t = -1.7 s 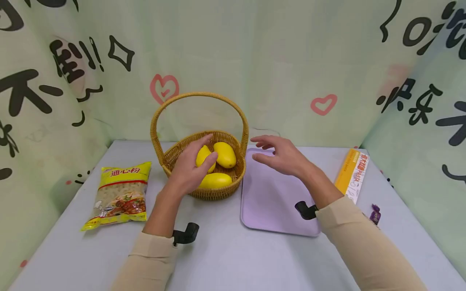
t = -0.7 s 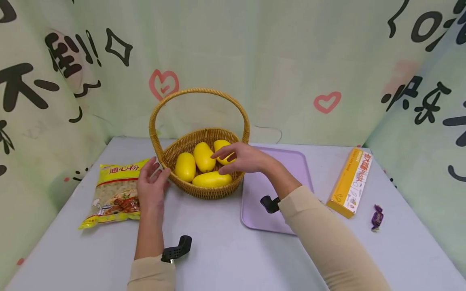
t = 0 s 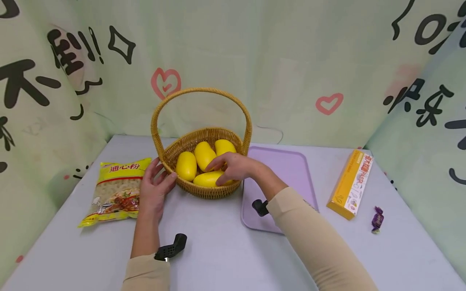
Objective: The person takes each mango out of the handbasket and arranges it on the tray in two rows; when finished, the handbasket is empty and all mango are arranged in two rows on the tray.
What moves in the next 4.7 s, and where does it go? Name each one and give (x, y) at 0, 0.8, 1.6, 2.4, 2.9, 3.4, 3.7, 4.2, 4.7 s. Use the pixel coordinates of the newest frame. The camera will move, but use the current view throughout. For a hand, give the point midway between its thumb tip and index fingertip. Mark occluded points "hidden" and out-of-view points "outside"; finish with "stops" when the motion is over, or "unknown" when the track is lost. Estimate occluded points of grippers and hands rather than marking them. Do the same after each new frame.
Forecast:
yellow mango: (211, 179) (213, 175) (231, 157) (268, 153) (279, 157) (273, 158) (270, 160) (264, 161) (260, 161)
right hand: (218, 177) (220, 172) (239, 154) (274, 149) (284, 151) (278, 152) (275, 154) (268, 154) (262, 154)

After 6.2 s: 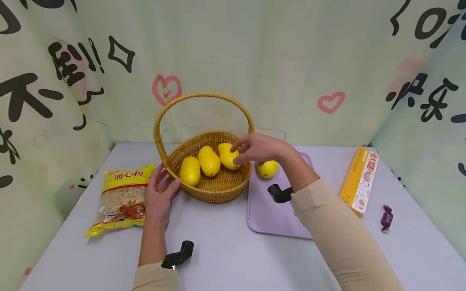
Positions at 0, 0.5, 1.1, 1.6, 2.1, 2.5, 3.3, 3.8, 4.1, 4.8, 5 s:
yellow mango: (229, 156) (229, 156) (229, 157) (227, 155) (223, 149) (222, 147) (239, 149) (257, 154) (269, 158) (301, 155) (303, 156)
right hand: (239, 157) (222, 148) (227, 150) (226, 149) (224, 144) (224, 144) (241, 146) (260, 150) (270, 156) (299, 151) (303, 152)

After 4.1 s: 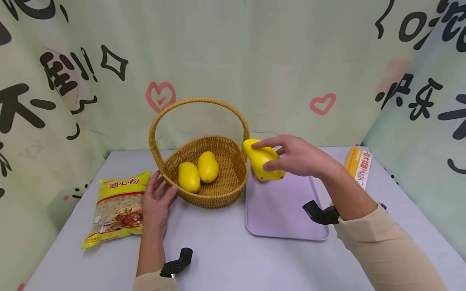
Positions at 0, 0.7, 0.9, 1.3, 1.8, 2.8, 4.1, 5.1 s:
yellow mango: (264, 160) (295, 157) (298, 158) (295, 161) (291, 166) (288, 163) stops
right hand: (265, 158) (294, 153) (297, 153) (296, 157) (292, 160) (288, 153) (227, 151) (212, 149)

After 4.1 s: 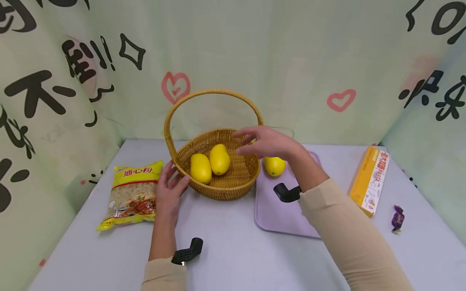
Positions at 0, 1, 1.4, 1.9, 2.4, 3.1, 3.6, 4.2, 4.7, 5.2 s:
yellow mango: (219, 159) (219, 159) (221, 159) (222, 156) (226, 147) (237, 146) (251, 146) (270, 156) (282, 171) (284, 186)
right hand: (241, 145) (224, 143) (223, 148) (224, 148) (227, 138) (239, 137) (253, 138) (272, 148) (286, 162) (287, 177)

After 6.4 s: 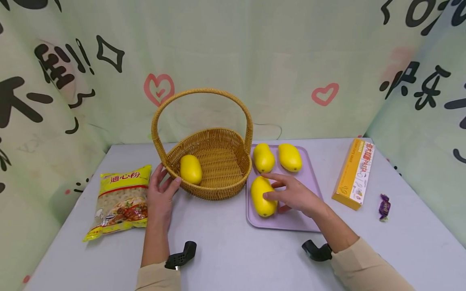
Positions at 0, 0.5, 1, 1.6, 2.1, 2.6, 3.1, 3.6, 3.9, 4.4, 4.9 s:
right hand: (268, 184) (268, 186) (269, 187) (259, 167) (233, 149) (212, 144) (201, 151) (196, 159) (194, 163) (194, 169) (195, 155)

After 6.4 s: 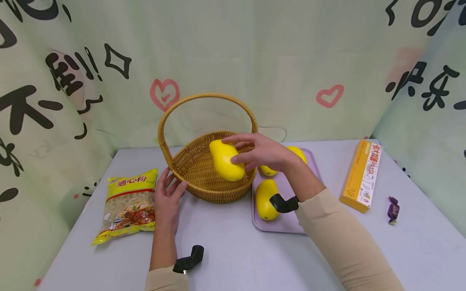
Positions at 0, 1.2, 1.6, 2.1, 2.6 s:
yellow mango: (226, 160) (276, 171) (290, 181) (297, 193) (300, 197)
right hand: (233, 152) (285, 163) (297, 173) (302, 184) (306, 187)

